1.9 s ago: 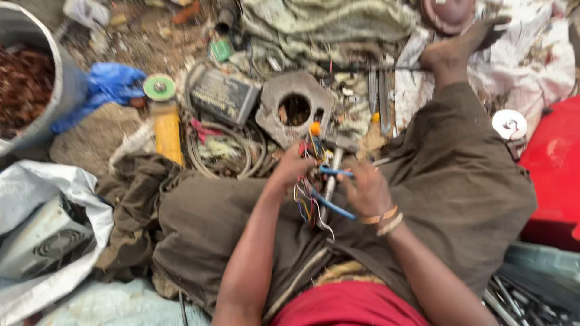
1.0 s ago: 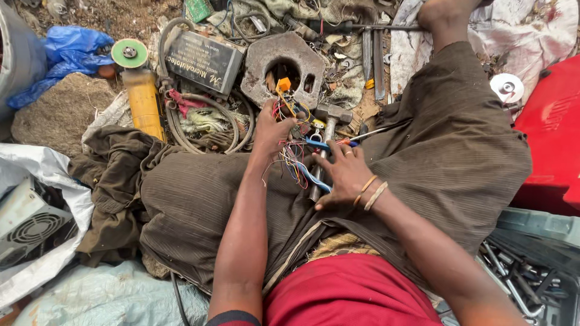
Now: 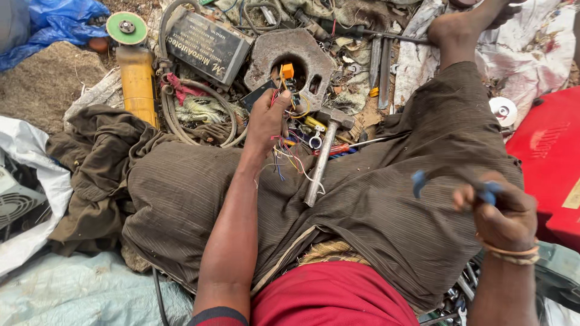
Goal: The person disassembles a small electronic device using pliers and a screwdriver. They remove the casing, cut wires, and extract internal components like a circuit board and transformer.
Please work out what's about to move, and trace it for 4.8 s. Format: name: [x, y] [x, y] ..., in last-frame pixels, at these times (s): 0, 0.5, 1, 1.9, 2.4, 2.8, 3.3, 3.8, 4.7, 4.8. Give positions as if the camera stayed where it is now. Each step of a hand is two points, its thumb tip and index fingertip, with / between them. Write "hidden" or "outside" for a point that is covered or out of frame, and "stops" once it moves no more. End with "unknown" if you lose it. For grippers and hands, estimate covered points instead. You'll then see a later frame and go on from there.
blue-handled metal snips: [450, 172] [364, 160] [337, 165] [348, 166] [345, 172] [340, 178] [345, 179] [340, 180] [334, 175] [340, 168]
small green circuit board: [286, 84] [302, 102] [308, 108] [317, 124] [316, 125] [316, 124] [315, 128] [316, 124] [314, 126] [316, 129]
black square plate with switch block: [258, 96] [260, 102] [264, 104] [276, 115] [278, 114] [276, 112] [287, 115] stops
bundle of thin colored wires: [283, 140] [296, 116] [306, 122] [316, 141] [316, 142] stops
left hand: [288, 95]/[287, 104] [289, 117]/[288, 111] [294, 123]/[296, 119] [313, 137]/[304, 134] [316, 140]/[307, 136] [306, 136]/[302, 139] [315, 144]/[308, 140] [308, 137]/[307, 131] [300, 138]/[308, 136] [302, 137]/[306, 139]
right hand: [462, 205]/[465, 167] [359, 198]/[344, 154] [337, 195]/[331, 173] [341, 188]/[335, 174] [344, 195]/[333, 181] [340, 200]/[335, 201] [345, 199]/[336, 193] [342, 198]/[332, 190] [333, 189]/[325, 184] [335, 183]/[328, 177]

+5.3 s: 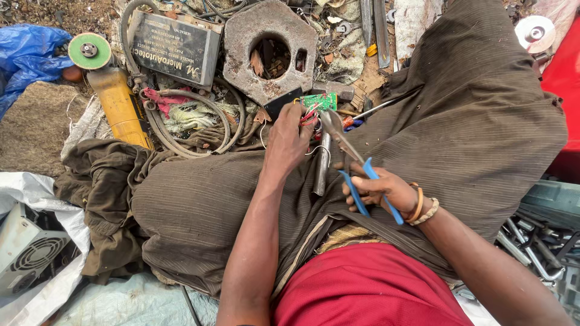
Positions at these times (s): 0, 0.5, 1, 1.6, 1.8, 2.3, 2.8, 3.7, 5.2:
blue-handled metal snips: [351, 157] [346, 157] [347, 154] [351, 152] [359, 140] [353, 152] [346, 83] [319, 98] [360, 119]
small green circuit board: [318, 102] [320, 100] [323, 100] [334, 110] [327, 107] [319, 109] [323, 122] [316, 135] [322, 126]
black square plate with switch block: [282, 102] [282, 102] [282, 102] [290, 103] [287, 97] [298, 99] stops
bundle of thin colored wires: [310, 116] [313, 115] [318, 118] [322, 128] [308, 111] [297, 109] [301, 116] [294, 126] [298, 124]
left hand: [315, 119]/[302, 108] [317, 117]/[308, 112] [319, 122]/[314, 115] [325, 129]/[320, 124] [313, 113]/[306, 114] [307, 111]/[292, 117] [299, 116]/[293, 111] [300, 130]/[291, 123] [299, 130]/[292, 118]
right hand: [356, 177]/[339, 165] [350, 178]/[334, 167] [352, 175]/[334, 165] [350, 165]/[336, 160] [359, 158]/[343, 152] [358, 170]/[340, 163] [339, 113]/[353, 81] [322, 132]/[327, 98] [387, 137]/[372, 103]

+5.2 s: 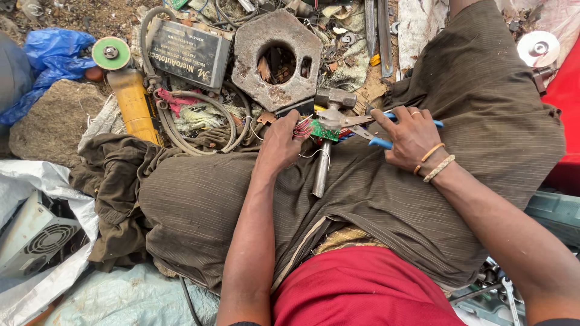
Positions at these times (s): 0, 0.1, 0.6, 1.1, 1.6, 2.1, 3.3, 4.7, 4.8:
blue-handled metal snips: [362, 126] [359, 127] [359, 100] [337, 80] [336, 88] [328, 88] [334, 88] [362, 82] [362, 82]
small green circuit board: [324, 131] [325, 131] [316, 110] [305, 103] [296, 94] [296, 99] [292, 81] [318, 63] [340, 66]
black square plate with switch block: [299, 107] [298, 105] [291, 81] [291, 67] [282, 66] [280, 62] [280, 64] stops
bundle of thin colored wires: [302, 129] [302, 127] [292, 107] [280, 86] [271, 77] [273, 71] [265, 71] [267, 70] [275, 64]
left hand: [302, 134]/[296, 122] [298, 130]/[296, 121] [288, 104]/[294, 94] [277, 91]/[285, 76] [273, 79]/[278, 70] [278, 76]/[277, 67] [278, 70]/[264, 74] [273, 73]/[267, 65] [278, 69]/[272, 59]
right hand: [388, 144]/[375, 110] [385, 143]/[372, 108] [384, 119]/[363, 81] [372, 107]/[351, 68] [362, 111]/[352, 81] [358, 115]/[348, 76] [348, 117]/[355, 80] [316, 72]/[319, 58] [331, 72]/[338, 58]

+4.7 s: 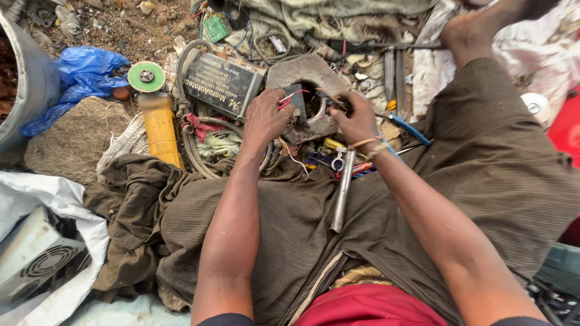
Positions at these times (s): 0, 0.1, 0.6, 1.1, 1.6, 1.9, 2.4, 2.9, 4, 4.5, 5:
blue-handled metal snips: [388, 122] [388, 122] [388, 122] [388, 122] [388, 122] [388, 122] [388, 122] [388, 122] [372, 119] [387, 114] [354, 125]
small green circuit board: [333, 101] [354, 106] hidden hidden hidden hidden hidden hidden hidden hidden hidden
black square plate with switch block: [295, 101] [298, 102] [294, 97] [291, 91] [296, 100] [311, 100] [312, 109] [334, 97] [318, 109] [323, 109] [327, 105]
bundle of thin colored wires: [285, 103] [292, 99] [310, 99] [311, 100] [286, 101] [288, 105] [297, 120] [304, 122] [293, 110] [297, 101] [304, 98]
left hand: [290, 107]/[285, 99] [295, 104]/[290, 93] [310, 107]/[306, 102] [311, 103]/[310, 97] [299, 104]/[289, 96] [306, 117]/[299, 102] [306, 130]/[302, 117] [320, 136]/[304, 128] [288, 109]/[291, 105] [307, 101]/[301, 96] [316, 101]/[310, 95]
right hand: [331, 110]/[334, 98] [345, 111]/[352, 99] [376, 101]/[358, 87] [324, 182]/[309, 161] [344, 177]/[344, 162] [340, 120]/[336, 114] [324, 106]/[329, 102] [336, 95]/[336, 101] [377, 151]/[391, 108] [404, 139]/[412, 108] [387, 147]/[381, 114]

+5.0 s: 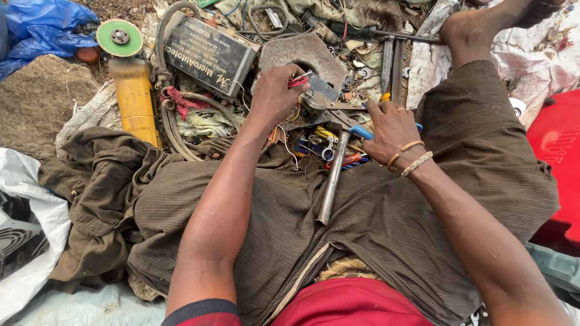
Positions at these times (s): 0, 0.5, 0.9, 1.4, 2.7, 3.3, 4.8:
blue-handled metal snips: [346, 115] [348, 111] [342, 145] [331, 142] [402, 99] [412, 104] [393, 98]
bundle of thin colored wires: [297, 81] [294, 84] [289, 101] [294, 108] outside outside outside
left hand: [309, 86]/[303, 78] [295, 85]/[295, 80] [289, 109]/[281, 99] [285, 113]/[280, 105] outside outside [261, 322]/[244, 292]
right hand: [375, 139]/[372, 105] [365, 134]/[372, 117] [352, 168]/[345, 163] [335, 159]/[329, 152] [388, 107]/[384, 104] [393, 107]/[390, 111] [368, 107]/[384, 92]

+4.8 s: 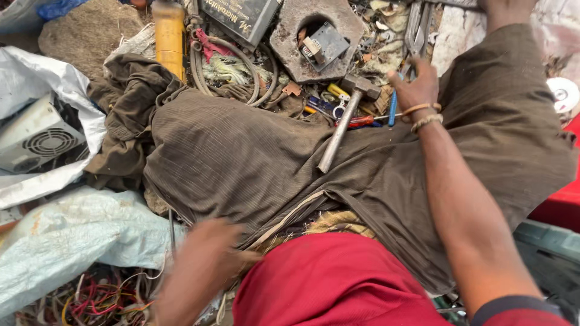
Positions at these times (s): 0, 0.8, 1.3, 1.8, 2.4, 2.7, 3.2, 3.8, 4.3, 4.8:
black square plate with switch block: [325, 46] [325, 46] [325, 46] [325, 46] [325, 46] [325, 46] [325, 46] [338, 60] [341, 72] [336, 77]
small dark component: hidden hidden [334, 95] [337, 88] [356, 91] hidden hidden hidden hidden hidden
left hand: [250, 250]/[239, 221] [272, 64]/[268, 59] [329, 93]/[330, 86] [333, 79]/[328, 79] [339, 83]/[332, 83] [333, 91]/[332, 90] [294, 51]/[297, 51] [312, 37]/[304, 29] [330, 66]/[326, 58] [330, 68]/[328, 66]
right hand: [389, 75]/[409, 63] [324, 111]/[320, 107] [340, 95]/[332, 95] [344, 92]/[337, 87] [377, 90]/[376, 84] [471, 50]/[469, 50] [335, 51]/[338, 45] [325, 74]/[341, 54] [369, 53]/[347, 58] [354, 66]/[339, 70]

